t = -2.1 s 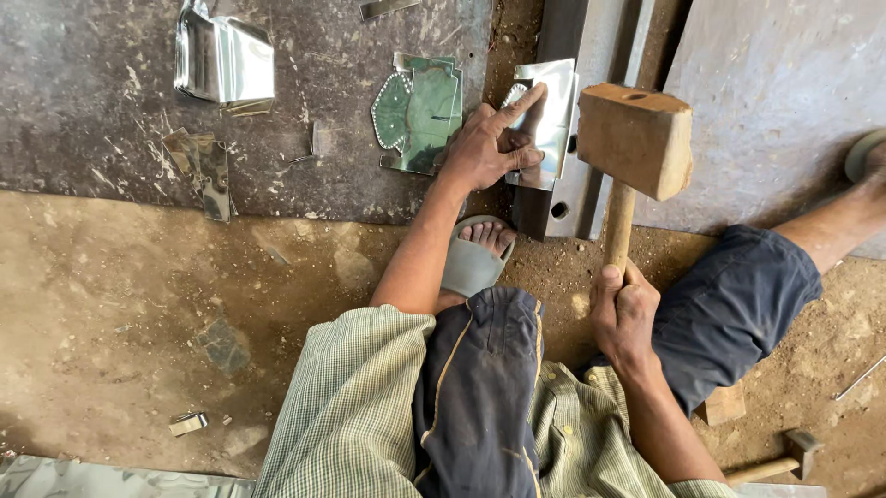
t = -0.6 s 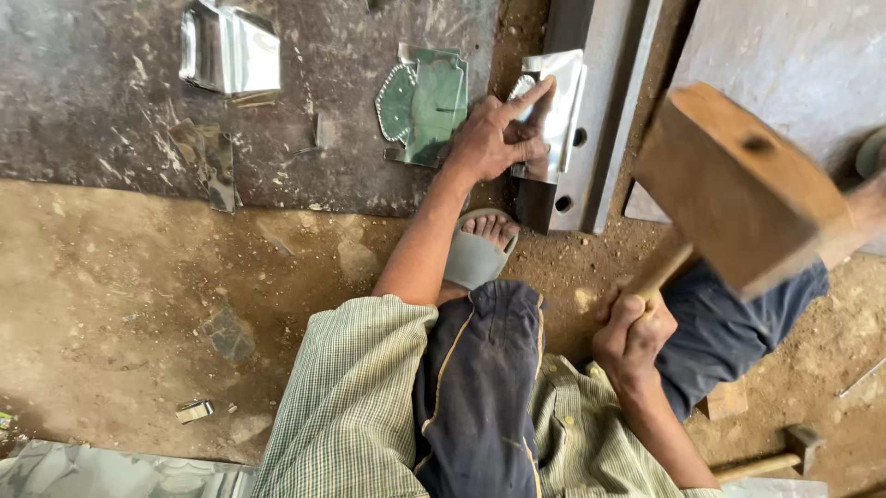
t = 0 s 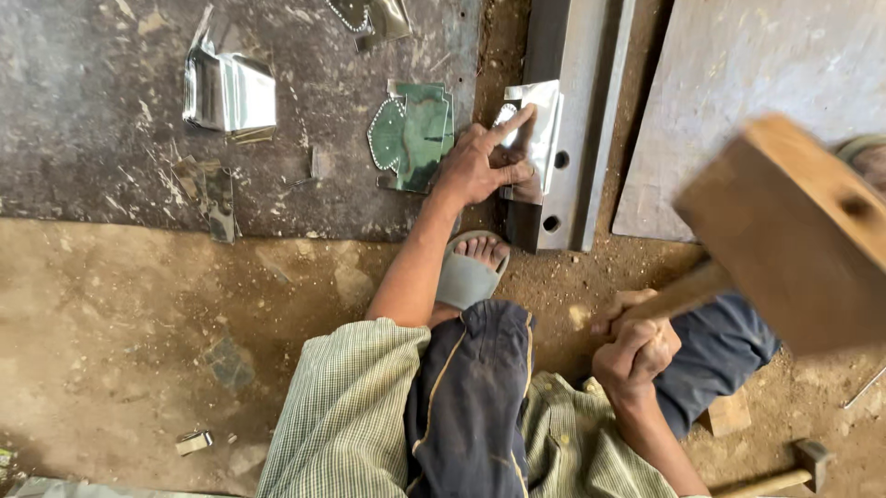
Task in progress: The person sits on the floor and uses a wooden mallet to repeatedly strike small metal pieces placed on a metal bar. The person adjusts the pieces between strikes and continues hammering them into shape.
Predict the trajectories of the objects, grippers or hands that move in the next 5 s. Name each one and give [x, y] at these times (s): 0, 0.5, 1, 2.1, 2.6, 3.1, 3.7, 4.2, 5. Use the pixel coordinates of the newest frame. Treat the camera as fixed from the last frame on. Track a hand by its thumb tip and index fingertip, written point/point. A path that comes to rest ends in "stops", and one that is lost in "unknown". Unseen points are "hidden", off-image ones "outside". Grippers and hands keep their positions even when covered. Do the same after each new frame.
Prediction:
wooden mallet: [775, 249] [591, 172] [796, 172] [675, 146] [736, 206] [716, 222] [595, 210] [595, 212] [602, 212]
shiny notched metal sheet piece: [530, 141] [530, 139] [533, 142] [533, 144] [536, 146] [536, 145] [512, 91] [386, 13] [386, 13]
shiny notched metal sheet piece: [413, 136] [413, 136] [413, 136] [413, 136] [413, 136] [413, 136] [413, 136] [413, 136] [507, 153]
left hand: [531, 177]/[526, 111] [530, 176]/[528, 112] [526, 174]/[524, 114] [526, 181]/[527, 115] [525, 180]/[523, 118] [528, 180]/[525, 117] [475, 112]/[471, 105] [339, 67]/[320, 9] [493, 133]/[489, 125]
right hand: [628, 310]/[604, 315] [602, 276]/[589, 295] [644, 272]/[616, 290] [606, 249]/[586, 269] [619, 285]/[603, 285] [597, 299]/[587, 316] [579, 289]/[564, 319] [582, 288]/[562, 319] [590, 291]/[570, 321]

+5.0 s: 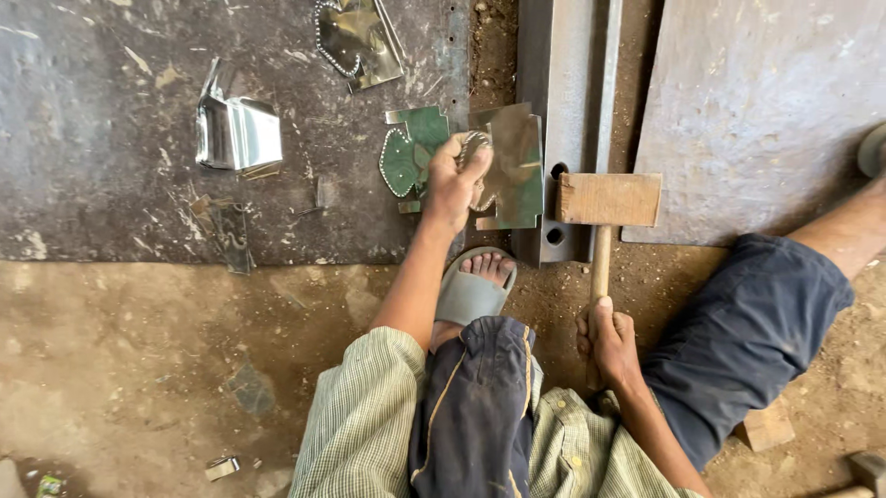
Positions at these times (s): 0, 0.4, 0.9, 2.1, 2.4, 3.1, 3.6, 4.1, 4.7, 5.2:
wooden mallet: [608, 217] [616, 207] [698, 166] [593, 227] [608, 223] [584, 221] [617, 216] [733, 239] [748, 206] [691, 165]
left hand: [486, 149]/[483, 140] [512, 143]/[494, 139] [514, 144]/[483, 127] [512, 145]/[485, 128] [511, 146]/[486, 128] [535, 190]/[516, 122] [536, 195]/[527, 130] stops
right hand: [602, 299]/[584, 331] [606, 297]/[591, 327] [607, 276]/[587, 290] [599, 324]/[593, 343] [591, 323]/[586, 345] [580, 310]/[581, 336] [593, 310]/[585, 326] [611, 315]/[594, 338] [615, 295]/[603, 313] [623, 281]/[600, 299]

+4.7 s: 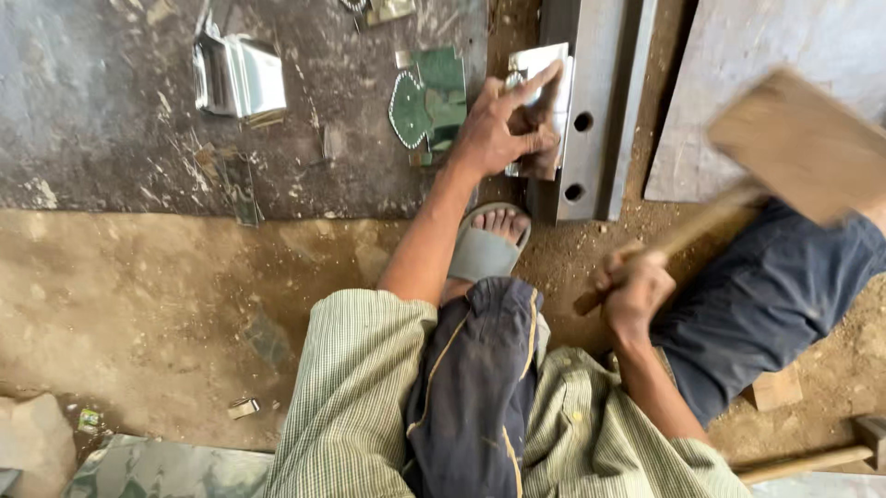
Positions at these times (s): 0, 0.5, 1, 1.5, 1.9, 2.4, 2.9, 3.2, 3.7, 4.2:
wooden mallet: [789, 159] [730, 112] [640, 152] [758, 135] [678, 91] [632, 155] [663, 133] [662, 63] [704, 101] [731, 109]
right hand: [631, 253]/[617, 272] [642, 239]/[615, 257] [606, 261]/[594, 278] [626, 232]/[616, 248] [623, 219]/[608, 243] [617, 249]/[605, 281] [624, 244]/[616, 267] [635, 209]/[620, 238] [644, 232]/[630, 261] [642, 270]/[620, 283]

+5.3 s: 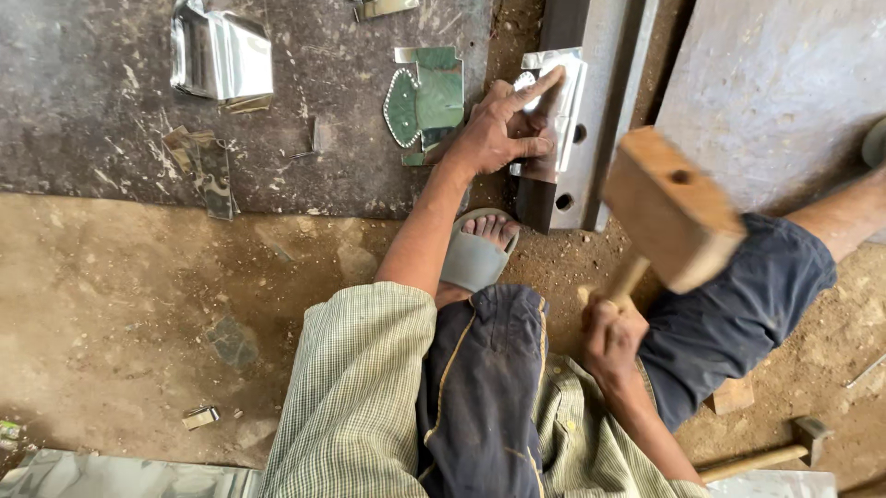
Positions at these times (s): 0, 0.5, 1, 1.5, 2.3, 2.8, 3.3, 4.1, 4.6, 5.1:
wooden mallet: [664, 221] [669, 152] [840, 234] [715, 101] [685, 133] [755, 197] [744, 206] [612, 201] [620, 201] [619, 197]
shiny notched metal sheet piece: [550, 115] [543, 114] [542, 116] [538, 116] [538, 117] [536, 117] [530, 116] [528, 126] [515, 111] outside
left hand: [551, 150]/[551, 74] [545, 153]/[551, 76] [549, 154]/[555, 74] [544, 155]/[552, 80] [543, 153]/[548, 74] [546, 151]/[551, 75] [543, 152]/[547, 76] [481, 150]/[525, 104] [507, 109]/[508, 99] outside
right hand: [601, 286]/[590, 306] [616, 260]/[604, 285] [653, 269]/[622, 273] [637, 228]/[614, 249] [615, 233]/[591, 257] [613, 265]/[601, 277] [605, 285]/[585, 298] [588, 283]/[577, 311] [593, 279]/[574, 305] [590, 274]/[571, 300]

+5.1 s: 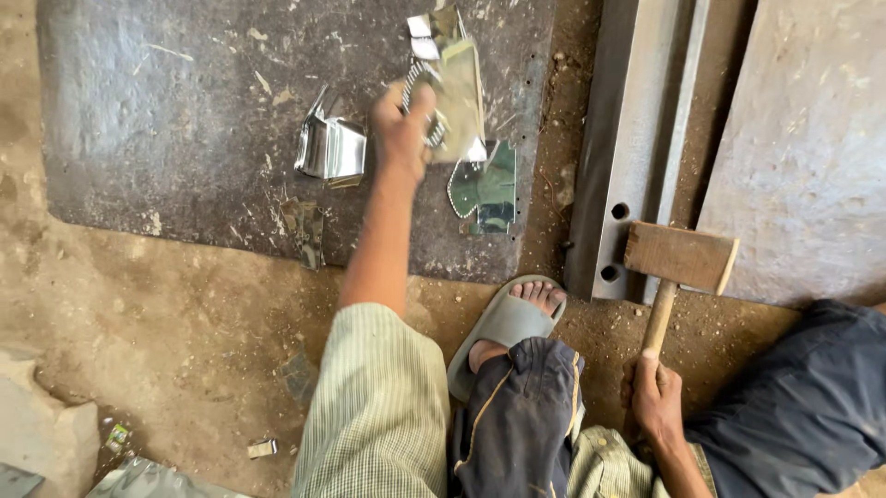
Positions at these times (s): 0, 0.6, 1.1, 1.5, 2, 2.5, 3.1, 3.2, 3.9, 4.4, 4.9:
wooden mallet: [676, 274] [680, 273] [656, 239] [680, 250] [683, 269] [683, 257] [831, 256] [715, 213] [719, 194] [706, 245] [714, 264]
shiny notched metal sheet piece: [485, 187] [485, 183] [509, 178] [581, 190] [584, 211] stops
left hand: [426, 91]/[424, 82] [503, 205]/[464, 153] [488, 167]/[482, 150] [570, 169]/[540, 126] [595, 226]/[583, 165] [594, 239]/[579, 162] stops
right hand: [647, 351]/[628, 377] [648, 352]/[628, 375] [614, 294]/[599, 315] [641, 317]/[629, 338] [658, 352]/[639, 380] [657, 344]/[642, 371] [691, 343]/[662, 339] [660, 310]/[647, 323] [664, 312]/[655, 329] [653, 338]/[650, 354] [657, 361]/[645, 377]

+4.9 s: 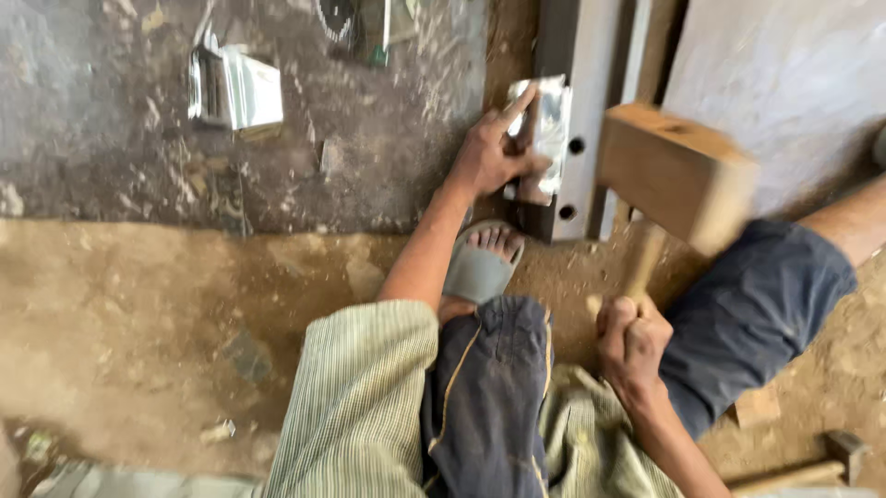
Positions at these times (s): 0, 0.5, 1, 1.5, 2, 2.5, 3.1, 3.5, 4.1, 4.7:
wooden mallet: [670, 194] [646, 211] [623, 200] [826, 217] [650, 146] [630, 122] [682, 187] [804, 280] [749, 220] [743, 180]
right hand: [616, 298]/[604, 313] [606, 309]/[592, 322] [618, 292]/[605, 315] [643, 282]/[623, 289] [616, 254]/[594, 282] [622, 237]/[605, 263] [617, 289]/[602, 302] [661, 326]/[634, 319] [638, 298]/[610, 310] [635, 269]/[607, 286]

